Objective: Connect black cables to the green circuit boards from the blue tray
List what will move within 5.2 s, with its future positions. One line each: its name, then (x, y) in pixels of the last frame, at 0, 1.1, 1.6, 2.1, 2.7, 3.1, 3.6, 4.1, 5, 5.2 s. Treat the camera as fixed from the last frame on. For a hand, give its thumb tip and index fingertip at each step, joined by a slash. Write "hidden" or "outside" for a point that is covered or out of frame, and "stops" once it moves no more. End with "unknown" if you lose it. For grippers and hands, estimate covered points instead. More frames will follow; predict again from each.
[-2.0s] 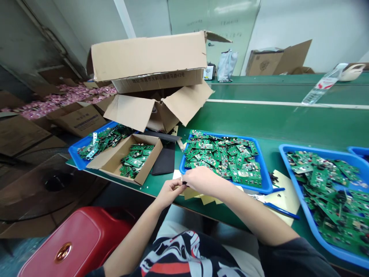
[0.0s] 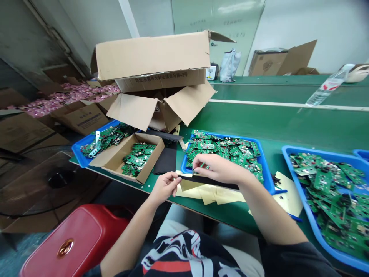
thin black flexible strip: (209, 180) (308, 135) (271, 146) (271, 145) (269, 147) (251, 153) (243, 144) (234, 142) (239, 123) (239, 123)
yellow backing sheet with black strips: (206, 187) (206, 196) (204, 192) (203, 189) stops
green circuit board: hidden hidden hidden hidden hidden (201, 134) (231, 119) (225, 121) (230, 129) (230, 131)
left hand: (184, 178)/(179, 182) (182, 202)/(184, 195) (188, 189)/(189, 181) (189, 159)/(187, 158) (189, 156)/(187, 153) (194, 130)/(191, 128) (229, 113)/(229, 104) (229, 109)/(237, 107) (236, 123)/(248, 120) (235, 125)/(249, 122)
right hand: (195, 170)/(195, 172) (337, 114)/(346, 109) (279, 123)/(294, 113) (276, 122)/(288, 111) (275, 121)/(282, 113) (241, 134)/(239, 126) (236, 127)/(248, 112) (236, 126)/(238, 117) (241, 133)/(252, 100) (240, 133)/(250, 100)

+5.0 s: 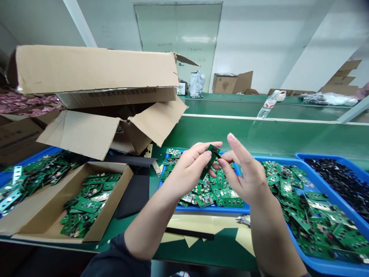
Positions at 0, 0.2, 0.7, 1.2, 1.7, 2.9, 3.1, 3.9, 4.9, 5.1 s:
thin black flexible strip: (219, 155) (218, 156) (219, 155) (222, 153) (221, 155) (212, 150) (223, 149) (225, 144) (214, 190) (232, 200)
green circuit board: (210, 161) (210, 161) (211, 161) (211, 159) (215, 160) (205, 149) (206, 154) (205, 151) (204, 150) (211, 154)
left hand: (215, 154)/(227, 149) (215, 156)/(228, 151) (217, 154)/(227, 150) (216, 152)/(227, 151) (219, 157)/(213, 173) (200, 153)/(208, 150) (209, 163)/(218, 150) (209, 158)/(217, 143) (204, 156)/(213, 140) (209, 158)/(221, 144)
right hand: (222, 163)/(231, 135) (220, 163)/(228, 135) (222, 162)/(228, 134) (226, 159)/(230, 129) (231, 154)/(221, 153) (243, 157)/(237, 157) (217, 162)/(214, 163) (220, 163)/(213, 160) (284, 147)/(257, 151) (223, 168)/(213, 173)

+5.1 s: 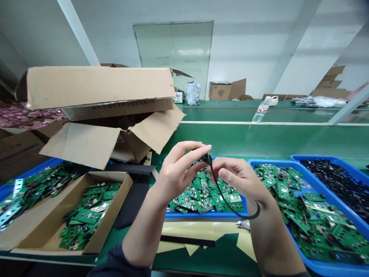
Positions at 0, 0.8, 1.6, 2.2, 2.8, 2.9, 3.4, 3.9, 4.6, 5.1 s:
thin black flexible strip: (226, 202) (232, 203) (215, 159) (211, 157) (214, 162) (214, 162) (215, 162) (222, 156) (222, 168) (226, 169)
green circuit board: (205, 159) (210, 165) (210, 160) (204, 167) (207, 171) (207, 171) (210, 168) (208, 172) (209, 166) (208, 164)
left hand: (204, 163)/(213, 150) (215, 178)/(221, 156) (209, 165)/(219, 157) (209, 156)/(215, 153) (215, 159)/(218, 154) (216, 159)/(219, 154) (220, 160)/(217, 155) (221, 167)/(216, 166) (219, 175)/(220, 161) (217, 171)/(217, 158)
right hand: (216, 172)/(208, 177) (213, 173)/(219, 183) (215, 167)/(214, 172) (214, 161)/(218, 149) (223, 157)/(218, 159) (223, 157)/(217, 159) (224, 155)/(219, 156) (224, 160)/(228, 133) (225, 167)/(225, 168) (224, 169)/(222, 173)

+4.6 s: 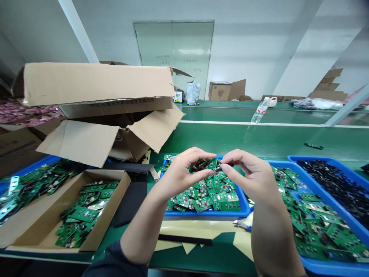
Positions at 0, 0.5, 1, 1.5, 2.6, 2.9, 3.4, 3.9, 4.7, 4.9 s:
thin black flexible strip: (219, 167) (223, 168) (224, 182) (224, 189) (227, 195) (224, 187) (212, 161) (229, 162) (222, 128) (221, 128)
green circuit board: (207, 165) (206, 163) (204, 161) (211, 166) (211, 165) (211, 163) (209, 163) (203, 164) (215, 171) (214, 170)
left hand: (216, 174)/(218, 160) (214, 171)/(215, 158) (211, 165)/(213, 157) (213, 170)/(218, 164) (219, 181)/(216, 157) (218, 173)/(222, 156) (210, 166)/(217, 161) (202, 155)/(204, 146) (211, 165)/(210, 154) (209, 163)/(207, 155)
right hand: (222, 167)/(223, 167) (222, 168)/(219, 172) (239, 167)/(235, 166) (219, 166)/(218, 172) (213, 167)/(218, 175) (216, 166)/(217, 171) (216, 164)/(216, 172) (229, 151)/(227, 152) (220, 169)/(228, 131) (219, 169)/(230, 131)

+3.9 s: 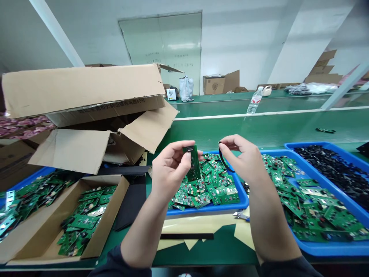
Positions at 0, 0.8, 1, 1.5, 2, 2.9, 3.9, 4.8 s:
thin black flexible strip: (222, 158) (209, 124) (209, 124) (207, 122) (202, 124) (193, 126) (209, 141) (196, 169)
green circuit board: (193, 162) (206, 168) (205, 168) (209, 158) hidden hidden hidden hidden
green circuit board: hidden hidden hidden hidden hidden (192, 156) (168, 149) (186, 157)
left hand: (191, 153)/(193, 144) (201, 163)/(200, 152) (199, 161)/(197, 153) (204, 157)/(205, 156) (186, 171)/(184, 166) (194, 162)/(188, 151) (168, 137)/(175, 135) (205, 161)/(202, 155)
right hand: (221, 147)/(219, 147) (211, 166)/(215, 127) (210, 166)/(218, 126) (211, 159)/(221, 121) unknown

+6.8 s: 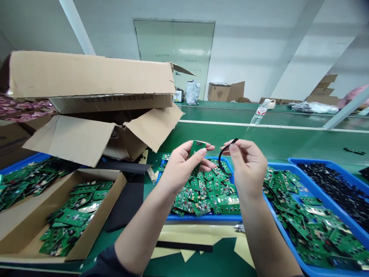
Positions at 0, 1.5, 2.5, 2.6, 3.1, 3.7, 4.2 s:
thin black flexible strip: (221, 153) (211, 160) (221, 163) (220, 161) (223, 158) (214, 153) (220, 158)
green circuit board: (197, 155) (205, 164) (208, 157) (209, 157) (209, 163) (207, 164) (211, 160)
left hand: (212, 149)/(211, 149) (211, 158)/(221, 152) (212, 156)/(212, 171) (212, 156)/(214, 170) (216, 154)/(224, 157) (214, 152)/(223, 154) (219, 158)/(216, 166)
right hand: (231, 146)/(230, 148) (215, 159)/(213, 166) (215, 158)/(215, 159) (215, 158)/(214, 158) (219, 158)/(217, 154) (221, 156)/(217, 155) (224, 156)/(219, 159)

